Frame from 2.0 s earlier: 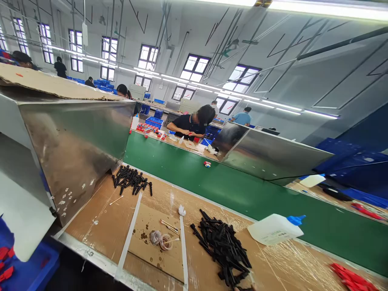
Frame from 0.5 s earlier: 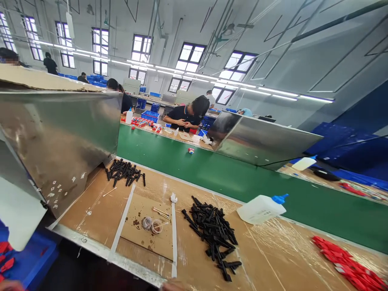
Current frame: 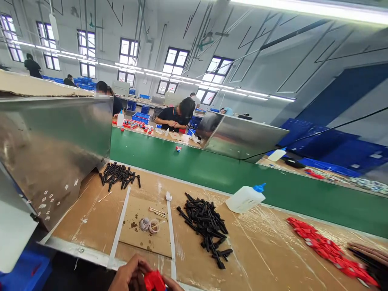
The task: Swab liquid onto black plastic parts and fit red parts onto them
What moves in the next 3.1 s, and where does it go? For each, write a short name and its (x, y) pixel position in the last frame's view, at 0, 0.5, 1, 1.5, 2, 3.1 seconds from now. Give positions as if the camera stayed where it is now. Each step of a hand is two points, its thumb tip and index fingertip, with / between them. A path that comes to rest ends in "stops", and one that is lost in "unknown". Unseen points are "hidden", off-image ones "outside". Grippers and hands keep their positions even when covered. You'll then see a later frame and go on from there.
red and blue plastic part: (155, 282) (148, 268) (141, 254) (142, 242) hidden (137, 241)
left hand: outside/(150, 274) (142, 269)/(147, 261) (141, 252)/(146, 250) (140, 236)/(145, 244) unknown

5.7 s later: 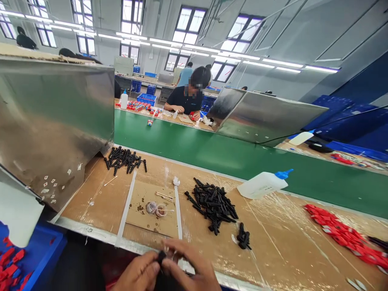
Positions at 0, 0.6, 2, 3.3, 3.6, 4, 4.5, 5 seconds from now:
wooden cotton swab: (167, 210) (165, 206) (160, 220) (160, 221) (159, 219) (159, 220) (160, 222) (161, 217)
black plastic stem: (161, 259) (147, 228) stops
left hand: (159, 262)/(163, 275) (147, 223)/(152, 233) stops
right hand: (171, 247)/(169, 234) (166, 207)/(165, 206) (165, 224)/(165, 220) (164, 226)/(162, 221) (163, 225)/(162, 220) (164, 225)/(162, 221) (164, 226)/(163, 222) (167, 216)/(166, 216)

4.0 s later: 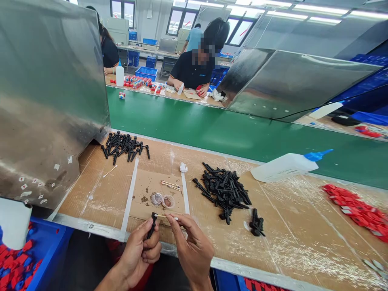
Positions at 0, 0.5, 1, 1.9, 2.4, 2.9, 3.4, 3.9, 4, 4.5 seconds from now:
wooden cotton swab: (166, 217) (166, 218) (168, 212) (172, 205) stops
black plastic stem: (152, 225) (151, 225) (151, 226) (151, 227) (164, 244) (167, 254) (170, 259) stops
white tissue wad: (183, 167) (183, 167) (183, 167) (193, 166) (186, 235) (177, 243) (183, 248) (180, 249) (180, 249) (220, 210)
left hand: (151, 218)/(158, 229) (150, 218)/(157, 229) (150, 219)/(156, 231) (151, 220)/(156, 232) (165, 234)/(170, 250) (167, 242)/(173, 259) (167, 247)/(173, 268) (168, 248)/(172, 271) (170, 251)/(172, 272) (168, 249)/(170, 267)
right hand: (171, 221)/(169, 217) (171, 222)/(170, 218) (174, 212)/(173, 211) (190, 168)/(189, 167) (196, 244)/(186, 232) (189, 258)/(176, 248) (197, 260)/(184, 252) (193, 272)/(179, 254) (195, 274)/(180, 255) (221, 216)/(219, 207)

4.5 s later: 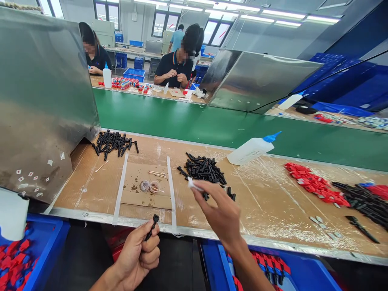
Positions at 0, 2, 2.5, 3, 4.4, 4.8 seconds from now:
black plastic stem: (152, 227) hidden hidden (113, 266) (137, 252) (146, 244)
white tissue wad: (192, 184) (160, 148) stops
red and blue plastic part: hidden hidden hidden (86, 241) (138, 239) (152, 231)
left hand: (151, 218)/(154, 234) (40, 248)/(38, 273) (16, 229)/(14, 230) (80, 235)/(90, 238) (132, 251)/(137, 201) (146, 255)/(150, 220)

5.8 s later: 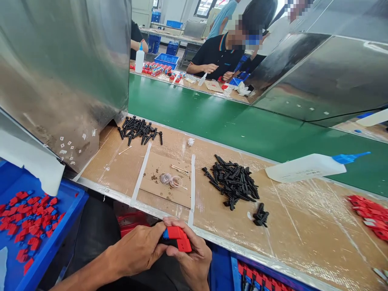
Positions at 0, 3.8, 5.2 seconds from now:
wooden cotton swab: (181, 186) (181, 186) (186, 179)
black plastic stem: hidden (162, 214) (160, 201)
left hand: (166, 245)/(173, 225) (164, 215)/(168, 227) (161, 196)/(162, 207)
right hand: (167, 249)/(172, 222) (213, 165)/(216, 157) (191, 179)/(191, 178)

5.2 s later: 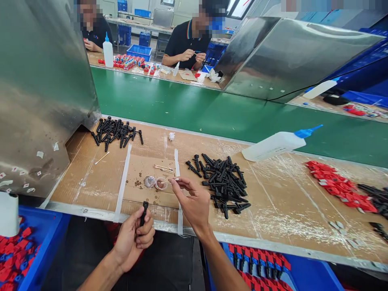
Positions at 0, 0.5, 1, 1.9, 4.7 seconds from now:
wooden cotton swab: (169, 180) (171, 185) (163, 200) (156, 204) (162, 189)
left hand: (144, 208)/(146, 220) (144, 209)/(146, 222) (144, 206)/(147, 219) (143, 208)/(147, 221) outside/(4, 258)
right hand: (173, 182)/(173, 180) (178, 185)/(180, 184) (168, 202)/(171, 200) (160, 208)/(160, 204) unknown

